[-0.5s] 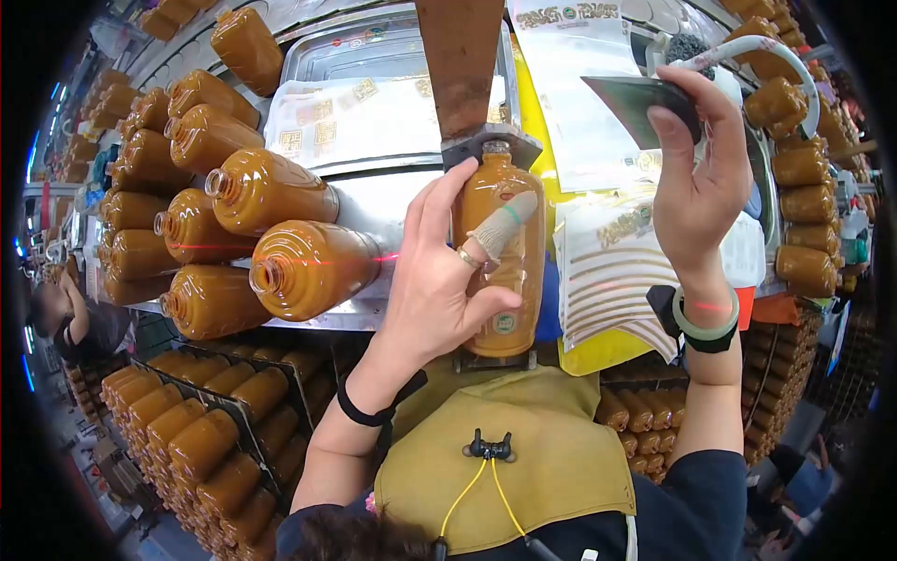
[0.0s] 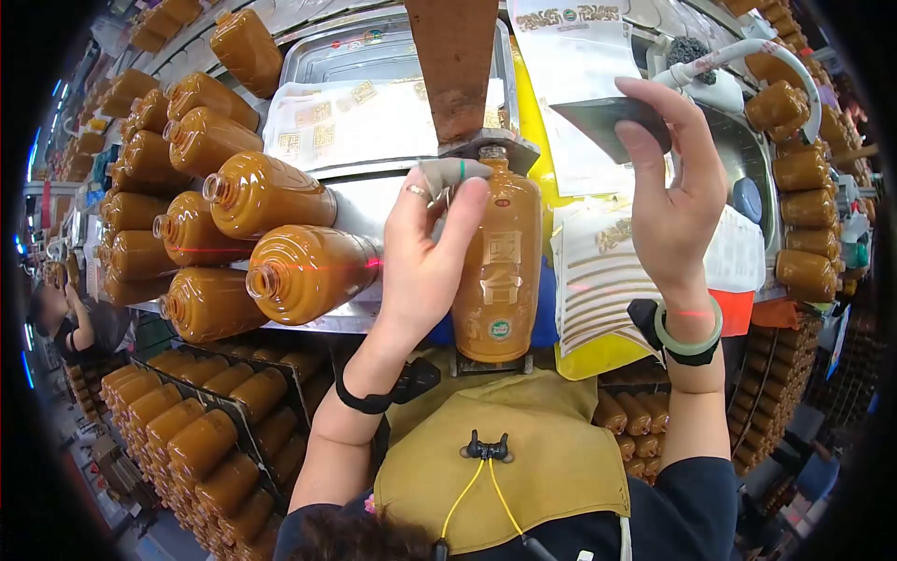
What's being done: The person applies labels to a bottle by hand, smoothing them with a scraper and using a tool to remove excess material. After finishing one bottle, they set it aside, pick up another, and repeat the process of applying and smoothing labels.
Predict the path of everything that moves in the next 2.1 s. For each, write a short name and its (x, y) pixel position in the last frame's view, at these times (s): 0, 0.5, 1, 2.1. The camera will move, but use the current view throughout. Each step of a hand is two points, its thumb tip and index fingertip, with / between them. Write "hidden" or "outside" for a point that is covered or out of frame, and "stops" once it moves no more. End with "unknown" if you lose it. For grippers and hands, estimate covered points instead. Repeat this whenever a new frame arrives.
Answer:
dark green scraper: (614, 125) (557, 185) (554, 171) (558, 201)
left hand: (484, 195)/(480, 182) (508, 220)/(488, 169) (507, 205)/(488, 165) (487, 196)/(484, 167)
right hand: (629, 120)/(623, 86) (569, 166)/(548, 148) (553, 153)/(535, 139) (515, 200)/(535, 187)

